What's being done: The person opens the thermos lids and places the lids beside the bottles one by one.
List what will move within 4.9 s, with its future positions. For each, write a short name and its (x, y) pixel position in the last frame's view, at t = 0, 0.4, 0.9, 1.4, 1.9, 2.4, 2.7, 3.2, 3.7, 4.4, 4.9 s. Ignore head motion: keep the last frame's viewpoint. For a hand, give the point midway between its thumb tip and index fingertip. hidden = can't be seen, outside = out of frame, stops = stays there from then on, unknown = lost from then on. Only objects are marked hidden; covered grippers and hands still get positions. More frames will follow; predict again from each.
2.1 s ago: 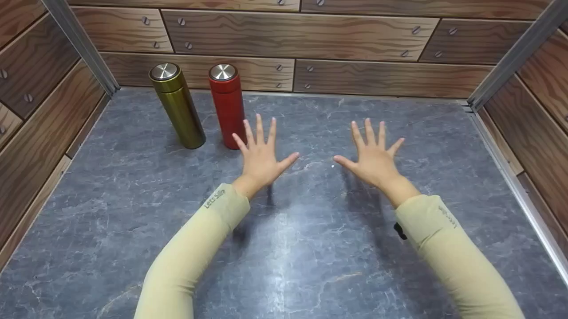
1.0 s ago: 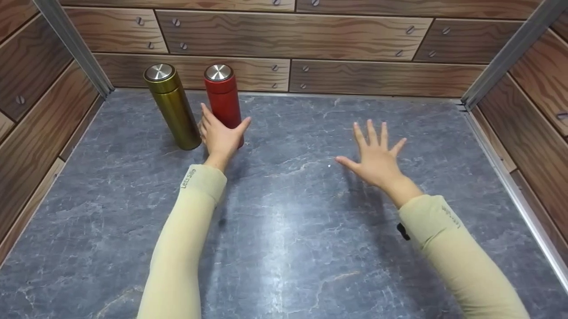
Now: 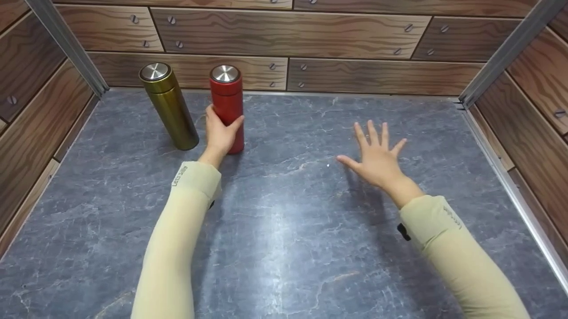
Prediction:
red thermos bottle: (230, 115) (245, 117) (268, 125) (280, 136) (292, 144) stops
red thermos lid: (225, 79) (250, 76) (291, 94) (315, 114) (332, 127) (337, 130) (339, 128) (341, 129) (339, 130) (341, 133) (340, 135)
left hand: (241, 116) (257, 117) (281, 131) (293, 143) (306, 150) stops
right hand: (353, 144) (356, 144) (362, 140) (365, 131) (355, 110) (336, 122) (336, 127) (340, 128) stops

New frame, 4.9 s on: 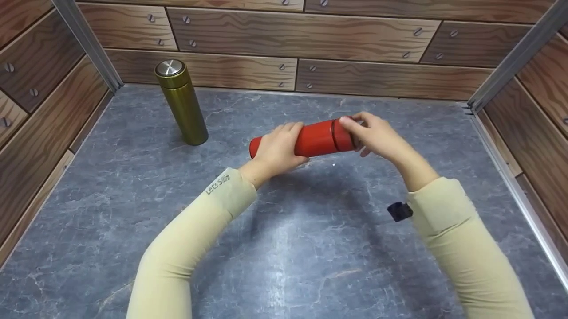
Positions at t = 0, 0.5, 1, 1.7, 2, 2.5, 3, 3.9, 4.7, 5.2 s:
red thermos bottle: (299, 142) (299, 143) (300, 143) (298, 139) (295, 134) (290, 130) (290, 131) (292, 127) (310, 111) (317, 109)
red thermos lid: (347, 133) (348, 134) (350, 133) (352, 129) (367, 126) (359, 156) (343, 178) (338, 186) stops
left hand: (313, 147) (313, 149) (314, 150) (314, 144) (309, 140) (304, 136) (303, 136) (304, 134) (319, 116) (326, 115)
right hand: (349, 127) (349, 130) (347, 134) (351, 135) (363, 132) (362, 161) (347, 182) (346, 191) (363, 182) (376, 182)

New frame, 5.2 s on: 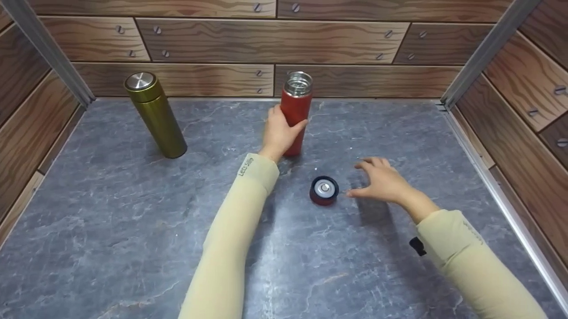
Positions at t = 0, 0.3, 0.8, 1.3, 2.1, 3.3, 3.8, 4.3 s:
olive-gold thermos bottle: (160, 121) (160, 121) (160, 121) (160, 121) (159, 119) (157, 117) (176, 125) (200, 138)
olive-gold thermos lid: (143, 86) (143, 86) (143, 86) (143, 86) (143, 86) (148, 82) (190, 89) (229, 108)
left hand: (304, 120) (304, 121) (297, 122) (251, 117) (171, 126) (171, 114) (193, 123) (221, 138)
right hand: (358, 184) (362, 183) (357, 183) (353, 179) (351, 173) (353, 171) (350, 158) (355, 153)

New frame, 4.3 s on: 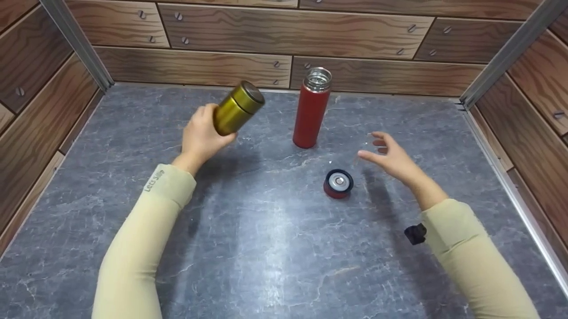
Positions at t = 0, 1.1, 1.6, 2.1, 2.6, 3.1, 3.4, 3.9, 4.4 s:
olive-gold thermos bottle: (218, 125) (266, 141) (277, 148) stops
olive-gold thermos lid: (248, 97) (305, 127) (322, 139) (328, 141) stops
left hand: (238, 127) (283, 147) (297, 153) stops
right hand: (372, 147) (355, 139) (345, 136) (332, 137) stops

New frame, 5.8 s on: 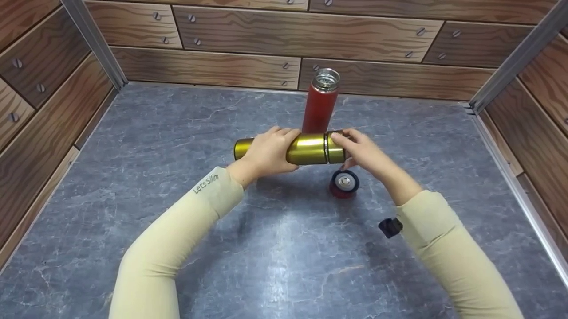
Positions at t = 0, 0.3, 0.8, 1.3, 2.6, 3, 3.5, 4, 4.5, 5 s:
olive-gold thermos bottle: (285, 150) (285, 149) (284, 150) (284, 148) (267, 131) (260, 122) stops
olive-gold thermos lid: (336, 147) (337, 146) (336, 148) (335, 147) (329, 159) (306, 168) (289, 175) (286, 182) stops
left hand: (307, 154) (306, 153) (306, 154) (305, 153) (285, 135) (278, 129) stops
right hand: (339, 142) (339, 139) (339, 141) (338, 142) (329, 162) (308, 171) (298, 179) (296, 186) (294, 190) (290, 179)

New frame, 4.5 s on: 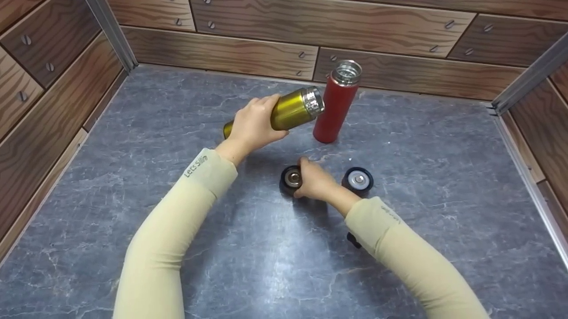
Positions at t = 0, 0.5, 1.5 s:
olive-gold thermos bottle: (276, 113) (275, 112) (279, 93)
left hand: (293, 121) (290, 118) (289, 97)
right hand: (305, 185) (301, 174) (385, 147)

